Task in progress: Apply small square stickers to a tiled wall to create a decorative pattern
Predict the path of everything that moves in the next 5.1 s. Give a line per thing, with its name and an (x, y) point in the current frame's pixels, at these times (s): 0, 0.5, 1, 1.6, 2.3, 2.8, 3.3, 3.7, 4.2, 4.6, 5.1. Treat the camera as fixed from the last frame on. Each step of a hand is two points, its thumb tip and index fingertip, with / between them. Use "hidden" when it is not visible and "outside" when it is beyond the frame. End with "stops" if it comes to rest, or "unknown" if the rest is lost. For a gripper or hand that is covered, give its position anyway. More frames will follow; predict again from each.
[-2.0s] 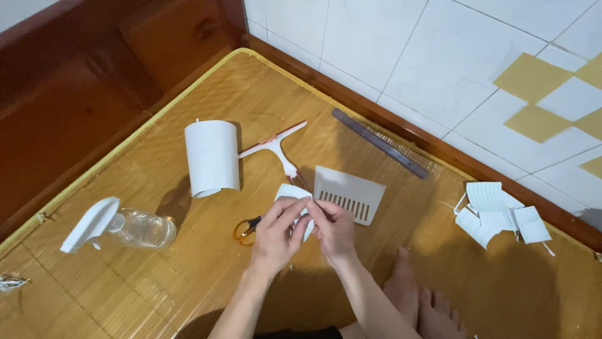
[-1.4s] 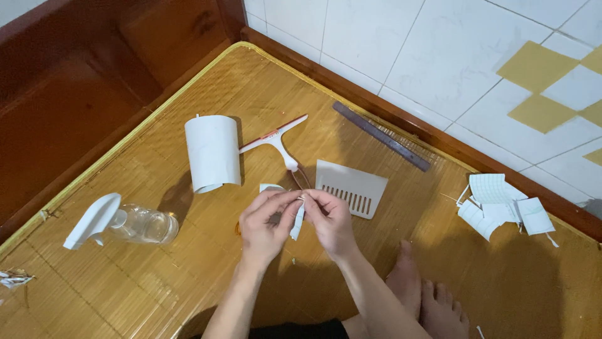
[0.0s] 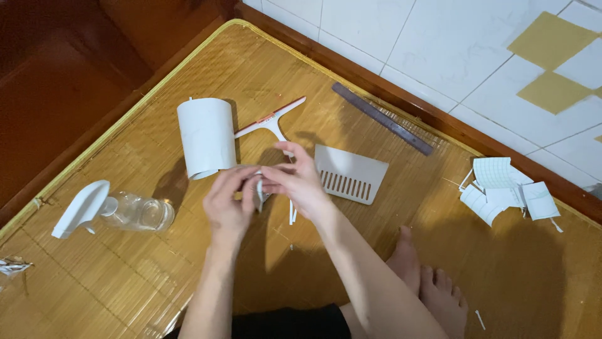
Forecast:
translucent white square sticker: (259, 192) (232, 183) (243, 182) (269, 192) (282, 185) (286, 170) (369, 139) (542, 79) outside outside outside
white sticker backing paper: (259, 192) (232, 183) (243, 182) (269, 192) (282, 185) (287, 165) (370, 136) (557, 83) outside outside outside
left hand: (259, 175)/(258, 171) (223, 165)/(217, 162) (232, 169)/(228, 172) (246, 173)/(241, 180) (270, 179)/(266, 171) (268, 173)/(266, 170) (341, 149)/(339, 141) (514, 99)/(509, 86) outside outside outside
right hand: (264, 168)/(275, 144) (229, 157)/(238, 114) (239, 169)/(241, 103) (258, 170)/(252, 113) (275, 143)/(286, 115) (272, 159)/(267, 121) (376, 161)/(359, 136) (537, 113)/(551, 85) outside outside outside

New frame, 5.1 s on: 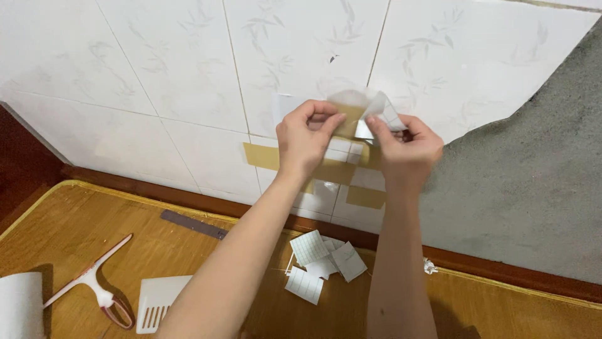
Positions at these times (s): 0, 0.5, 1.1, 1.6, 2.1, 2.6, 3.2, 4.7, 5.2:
translucent white square sticker: (352, 106) (386, 124) (388, 126) (390, 121) (394, 122) (401, 123) (385, 111) (397, 123) (397, 123)
white sticker backing paper: (379, 117) (411, 139) (414, 141) (418, 140) (426, 140) (430, 139) (429, 136) (349, 198) (429, 148)
white slotted plastic scraper: (161, 301) (161, 301) (161, 301) (161, 301) (161, 301) (161, 301) (161, 301) (161, 301) (188, 298)
left hand: (345, 120)/(336, 114) (370, 132)/(363, 131) (375, 130)/(368, 129) (380, 125)/(365, 128) (398, 161)/(396, 135) (420, 171)/(404, 114) (420, 164)/(419, 115) (173, 335)/(186, 307) (188, 311)/(207, 281)
right hand: (371, 118)/(384, 120) (400, 134)/(415, 136) (409, 133)/(420, 139) (414, 131)/(421, 138) (418, 134)/(424, 141) (421, 131)/(424, 138) (424, 138)/(427, 144) (344, 212)/(347, 190) (434, 143)/(455, 161)

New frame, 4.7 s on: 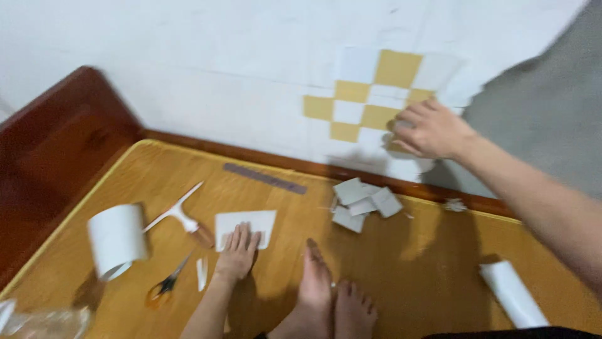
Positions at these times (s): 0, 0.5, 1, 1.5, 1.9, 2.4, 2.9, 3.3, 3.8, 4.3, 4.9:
white sticker backing paper: (403, 130) (479, 80) (475, 79) (489, 79) (489, 81) (488, 78) (493, 69) (514, 65) (503, 78) stops
white slotted plastic scraper: (245, 229) (255, 222) (425, 52) (475, 32) (459, 33) (459, 35) (428, 34) (452, 37) (459, 40) (455, 39) (486, 45)
left hand: (244, 251)/(253, 232) (254, 235)/(267, 214) (413, 67)/(393, 45) (448, 46)/(424, 24) (442, 42)/(417, 21) (434, 44)/(408, 22) (420, 42)/(396, 27) (437, 46)/(412, 29) (436, 49)/(413, 29) (437, 46)/(413, 29) (462, 53)/(439, 26)
right hand: (399, 140)/(401, 124) (484, 76)/(501, 90) (478, 88)/(504, 79) (481, 80)/(500, 86) (486, 77)/(503, 87) (492, 73)/(505, 85) (502, 65)/(509, 73) (523, 56)/(538, 60) (511, 69)/(529, 65) (510, 73)/(528, 67) (506, 73)/(525, 67)

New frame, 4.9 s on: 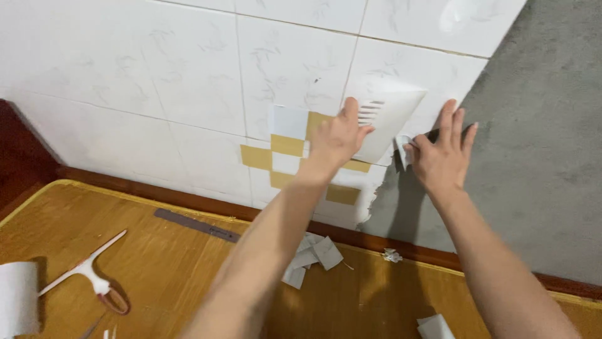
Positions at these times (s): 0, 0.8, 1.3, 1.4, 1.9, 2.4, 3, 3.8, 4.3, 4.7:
white sticker backing paper: (403, 152) (399, 154) (399, 153) (399, 155) (402, 159) (401, 159) (403, 162) (402, 162) (401, 162) (408, 165)
white slotted plastic scraper: (384, 122) (333, 147) (337, 149) (344, 147) (341, 159) (334, 173) (337, 170) (346, 214) (346, 163) (361, 162)
left hand: (367, 128)/(347, 103) (332, 146)/(320, 136) (358, 159)/(372, 150) (361, 160)/(374, 151) (359, 166)/(370, 160) (355, 185)/(364, 175) (358, 180)/(368, 171) (355, 227)/(367, 220) (363, 174)/(384, 160) (381, 176)/(400, 166)
right hand: (406, 145)/(420, 141) (402, 149)/(412, 143) (401, 147)/(413, 141) (402, 149)/(413, 143) (404, 151)/(415, 144) (404, 153)/(415, 146) (403, 154)/(415, 148) (403, 157)/(413, 150) (406, 156)/(415, 149) (409, 155)/(415, 149)

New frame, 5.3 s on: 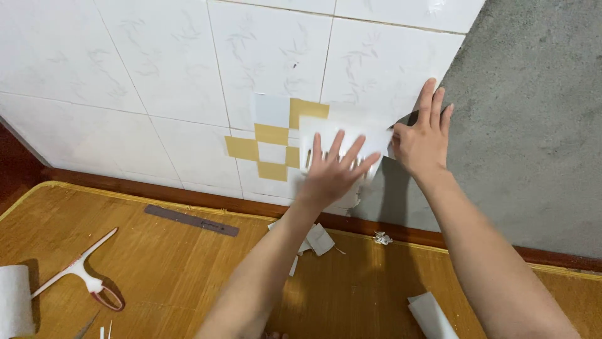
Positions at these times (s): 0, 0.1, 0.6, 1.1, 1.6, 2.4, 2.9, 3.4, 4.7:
white slotted plastic scraper: (341, 148) (338, 133) (344, 128) (343, 131) (340, 130) (337, 137) (336, 143) (333, 150) (337, 129)
left hand: (358, 162)/(378, 149) (353, 150)/(380, 134) (357, 145)/(379, 131) (353, 142)/(380, 132) (350, 145)/(376, 131) (349, 143)/(377, 136) (347, 143)/(378, 134) (353, 153)/(374, 140) (351, 134)/(374, 124)
right hand: (391, 139)/(397, 131) (391, 138)/(397, 130) (388, 139)/(397, 130) (388, 138)/(397, 129) (390, 138)/(397, 129) (391, 140)/(397, 132) (391, 141)/(396, 133) (391, 140)/(395, 133) (360, 194)/(368, 187)

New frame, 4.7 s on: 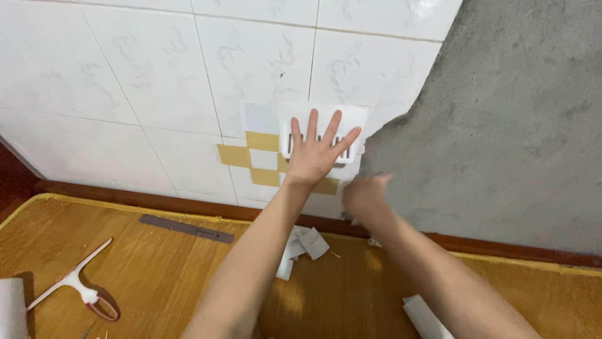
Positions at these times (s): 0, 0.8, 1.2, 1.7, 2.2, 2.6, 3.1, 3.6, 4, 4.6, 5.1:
white slotted plastic scraper: (323, 132) (323, 138) (329, 136) (331, 134) (332, 144) (333, 141) (334, 138) (331, 154) (332, 137) (331, 146) (329, 147)
left hand: (336, 137)/(358, 126) (332, 153)/(347, 137) (321, 154)/(334, 142) (320, 150)/(332, 140) (321, 156)/(335, 143) (322, 155)/(336, 141) (323, 155)/(337, 144) (321, 162)/(336, 152) (321, 155)/(337, 142) (321, 158)/(336, 145) (319, 159)/(332, 146)
right hand: (350, 195)/(358, 188) (342, 154)/(345, 144) (345, 141)/(340, 134) (347, 154)/(333, 138) (350, 159)/(334, 139) (350, 161)/(336, 137) (353, 160)/(335, 140) (354, 170)/(334, 148) (355, 162)/(337, 138) (355, 163)/(333, 140) (352, 157)/(332, 140)

